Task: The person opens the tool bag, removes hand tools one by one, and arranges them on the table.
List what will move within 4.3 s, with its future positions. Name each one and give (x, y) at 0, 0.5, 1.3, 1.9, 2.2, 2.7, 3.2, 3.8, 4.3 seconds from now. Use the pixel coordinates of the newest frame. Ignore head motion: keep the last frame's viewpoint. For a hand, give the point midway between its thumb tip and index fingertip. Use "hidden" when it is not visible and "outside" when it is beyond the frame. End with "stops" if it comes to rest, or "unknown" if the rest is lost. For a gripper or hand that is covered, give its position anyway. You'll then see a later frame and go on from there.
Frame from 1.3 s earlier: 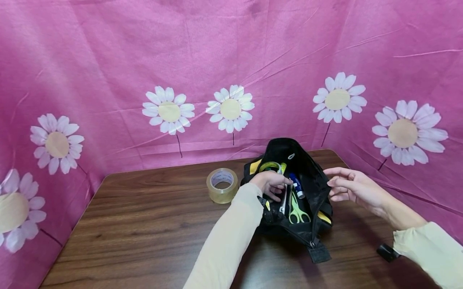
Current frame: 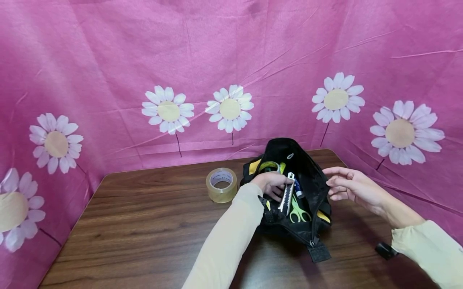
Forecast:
silver and black utility knife: (287, 194) (290, 187) (286, 157) (237, 160) (210, 166) (193, 181) (193, 193) (195, 197) (199, 199)
left hand: (300, 184) (304, 174) (299, 140) (246, 140) (219, 146) (198, 164) (198, 178) (201, 188) (204, 192)

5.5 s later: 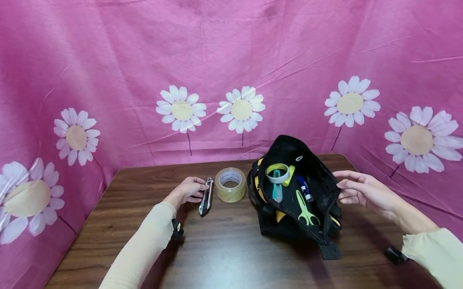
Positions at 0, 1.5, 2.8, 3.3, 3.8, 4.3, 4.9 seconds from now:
left hand: (210, 187) (290, 143) (322, 149) (316, 170) (317, 176) (317, 178) (316, 187)

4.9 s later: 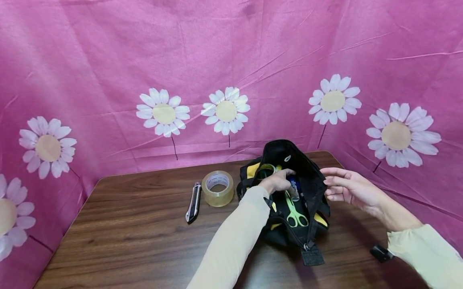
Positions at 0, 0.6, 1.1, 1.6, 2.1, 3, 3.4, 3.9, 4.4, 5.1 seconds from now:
blue and white glue stick: (294, 189) (293, 187) (295, 187) (297, 191) (293, 179) (231, 150) (190, 163) (173, 186) (180, 195) (183, 199)
left hand: (303, 186) (303, 187) (302, 179) (303, 180) (301, 168) (241, 135) (196, 149) (178, 175) (184, 185) (186, 190)
right hand: (332, 177) (333, 178) (333, 178) (333, 177) (336, 174) (330, 168) stops

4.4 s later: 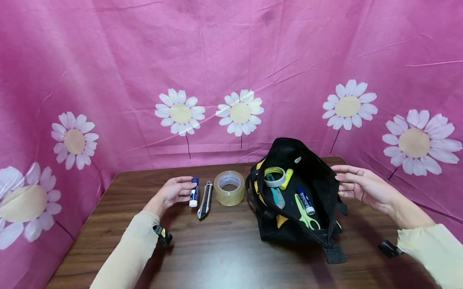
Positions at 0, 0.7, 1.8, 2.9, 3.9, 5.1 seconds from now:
left hand: (197, 183) (198, 188) (201, 188) (217, 172) (295, 136) (325, 133)

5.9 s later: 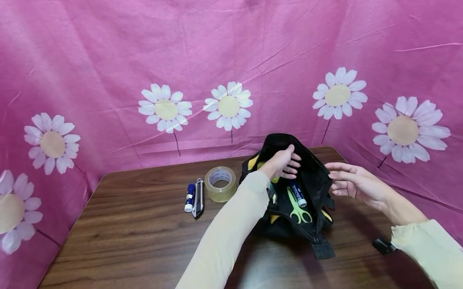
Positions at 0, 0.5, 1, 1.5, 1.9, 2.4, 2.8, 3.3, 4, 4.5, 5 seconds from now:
blue and white glue stick: (297, 193) (297, 193) (297, 193) (300, 194) (301, 196) (299, 192) (301, 190) (300, 187) (298, 181) (298, 172) (290, 160)
left hand: (306, 155) (307, 174) (307, 181) (306, 186) (305, 186) (306, 188) (306, 185) (307, 175) (311, 170) (310, 160) (302, 145)

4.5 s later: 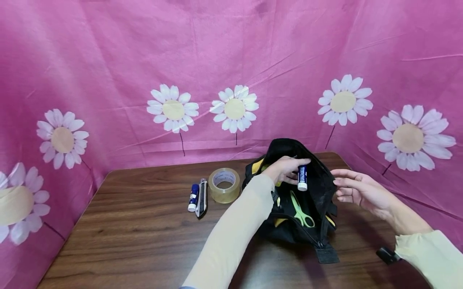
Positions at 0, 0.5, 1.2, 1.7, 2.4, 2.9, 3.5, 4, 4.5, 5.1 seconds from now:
blue and white glue stick: (302, 175) (295, 163) (223, 171) (168, 185) (167, 204) (173, 201) (174, 201) (177, 202) (179, 203) (184, 203)
left hand: (314, 164) (307, 149) (236, 153) (182, 167) (175, 194) (177, 192) (180, 192) (184, 194) stops

